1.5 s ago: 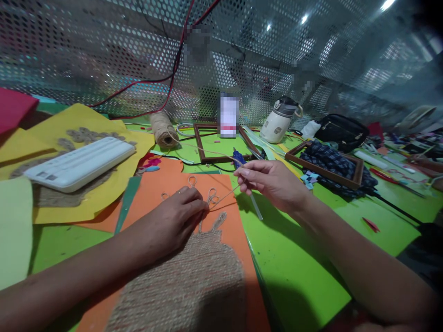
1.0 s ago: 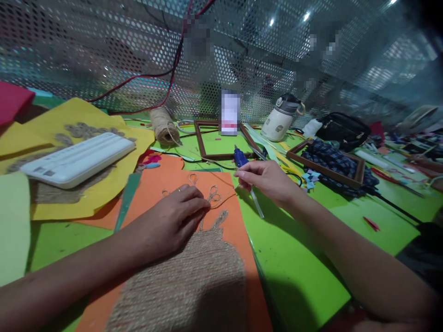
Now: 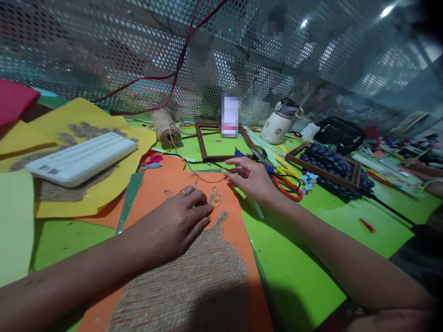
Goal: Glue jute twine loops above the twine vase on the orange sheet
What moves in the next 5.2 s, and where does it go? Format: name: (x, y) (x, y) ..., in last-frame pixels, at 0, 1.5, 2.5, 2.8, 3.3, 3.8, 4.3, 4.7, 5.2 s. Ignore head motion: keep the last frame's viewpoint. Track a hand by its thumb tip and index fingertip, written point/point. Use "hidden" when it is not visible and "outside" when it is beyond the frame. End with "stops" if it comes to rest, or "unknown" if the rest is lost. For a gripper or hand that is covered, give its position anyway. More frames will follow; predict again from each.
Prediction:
jute twine strand: (213, 182) (218, 181) (200, 177) (201, 179) (212, 186) (206, 186) stops
left hand: (209, 218)/(214, 216) (208, 210)/(211, 211) (202, 210)/(216, 205) (203, 208)/(212, 206) (206, 208)/(216, 203) (206, 209)/(216, 204) (205, 209)/(211, 211) (204, 210)/(211, 209) (205, 210)/(212, 206)
right hand: (228, 175)/(222, 168) (232, 178)/(229, 182) (201, 176)/(202, 178) (204, 177)/(204, 180) (228, 197)/(221, 197) (223, 206)/(208, 189) (226, 211)/(205, 196) (225, 208)/(206, 193) (226, 199)/(211, 190)

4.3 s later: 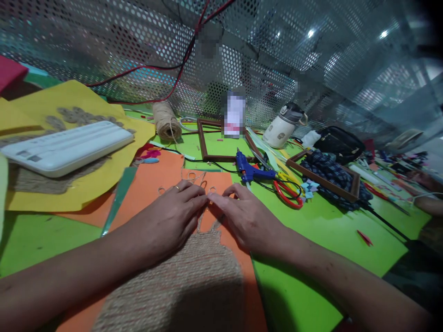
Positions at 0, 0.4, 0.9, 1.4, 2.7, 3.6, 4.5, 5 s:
left hand: (202, 211)/(208, 214) (202, 212)/(209, 211) (202, 212)/(210, 208) (204, 212)/(207, 212) (201, 201)/(197, 192) (198, 191)/(183, 198) (195, 203)/(174, 216) (188, 200)/(185, 208)
right hand: (225, 215)/(204, 198) (224, 212)/(205, 195) (226, 202)/(212, 192) (225, 212)/(208, 199) (251, 177)/(249, 163) (238, 198)/(233, 187) (238, 174)/(247, 182) (205, 178)/(203, 185)

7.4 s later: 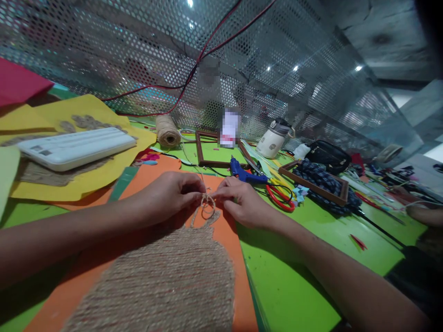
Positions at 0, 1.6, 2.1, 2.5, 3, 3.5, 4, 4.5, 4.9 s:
blue hot glue gun: (239, 172) (239, 172) (239, 172) (239, 172) (236, 172) (246, 164) (239, 175) (233, 177) (236, 178)
jute twine strand: (207, 206) (203, 198) (198, 203) (198, 201) (198, 204) (197, 200) (197, 203) (197, 203) (194, 206)
left hand: (200, 197)/(200, 201) (200, 194)/(209, 174) (197, 195)/(200, 199) (198, 195)/(198, 200) (197, 196)/(197, 200) (197, 196)/(197, 201) (196, 197)/(198, 203) (199, 199)/(199, 206) (198, 202)/(201, 206)
right hand: (223, 198)/(208, 205) (213, 203)/(202, 182) (218, 190)/(220, 191) (246, 187)/(238, 183) (252, 184)/(246, 172) (252, 174)/(249, 166) (250, 193)/(250, 206) (241, 195)/(245, 208) (239, 195)/(245, 209)

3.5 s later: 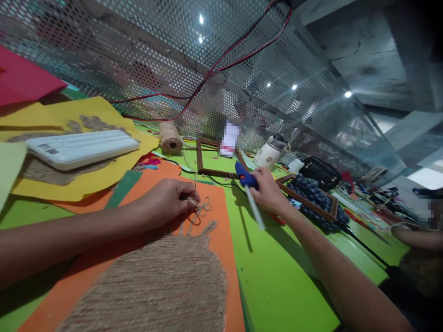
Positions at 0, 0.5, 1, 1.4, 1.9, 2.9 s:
blue hot glue gun: (245, 177) (242, 189) (235, 190) (238, 191) (240, 190) (248, 188)
jute twine strand: (195, 208) (194, 211) (195, 211) (192, 214) (191, 216) (196, 218)
left hand: (196, 204)/(195, 209) (194, 205)/(196, 211) (197, 208)/(196, 214) (196, 210)/(198, 214) (194, 210)/(199, 215) (198, 213)/(203, 215)
right hand: (249, 186)/(247, 178) (247, 205)/(246, 218) (239, 206)/(241, 219) (237, 206)/(241, 221) (238, 205)/(241, 219) (240, 204)/(244, 219)

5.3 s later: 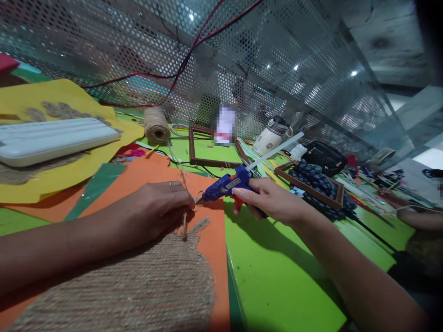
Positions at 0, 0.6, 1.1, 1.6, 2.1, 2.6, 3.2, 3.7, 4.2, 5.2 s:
jute twine strand: (185, 219) (190, 206) (189, 234) (184, 229) (183, 224) (183, 224) (182, 223) (181, 223) (182, 224) (182, 216)
left hand: (184, 207)/(189, 213) (188, 203)/(179, 218) (189, 223)/(187, 235) (189, 219)/(192, 230) (187, 216)/(193, 227) (190, 215)/(196, 225) (187, 217)/(190, 228) (185, 216)/(189, 227) (186, 222)/(192, 228) (189, 214)/(194, 219)
right hand: (230, 193)/(236, 211) (230, 191)/(233, 206) (231, 193)/(237, 212) (232, 192)/(238, 210) (232, 195)/(237, 211) (230, 196)/(236, 212) (236, 186)/(237, 201) (231, 190)/(235, 208) (228, 199)/(236, 211) (229, 201)/(235, 214)

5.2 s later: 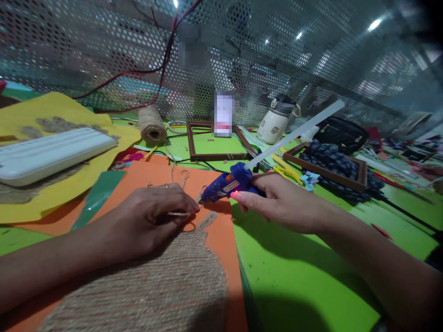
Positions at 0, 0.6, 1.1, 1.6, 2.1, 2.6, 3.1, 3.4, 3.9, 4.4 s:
blue hot glue gun: (229, 183) (230, 185) (231, 182) (229, 186) (229, 187) (231, 182) (251, 151) (246, 159) (239, 151) (234, 150)
jute twine strand: (184, 217) (182, 217) (182, 213) (181, 211) (181, 212) (181, 212) (180, 214) (178, 213) (183, 210) (187, 193)
left hand: (191, 215)/(198, 219) (191, 217)/(198, 220) (190, 216)/(197, 217) (189, 219)/(197, 218) (189, 217)/(197, 217) (188, 215)/(196, 218) (186, 218)/(196, 222) (187, 216)/(190, 221) (189, 209)/(199, 204) (200, 204)/(203, 190)
right hand: (232, 196)/(240, 210) (230, 198)/(242, 209) (234, 196)/(237, 201) (234, 201)/(239, 206) (233, 198)/(245, 209) (236, 194)/(244, 201) (248, 167)/(244, 158) (255, 167)/(246, 156) (249, 156)/(242, 150) (206, 185)/(199, 183)

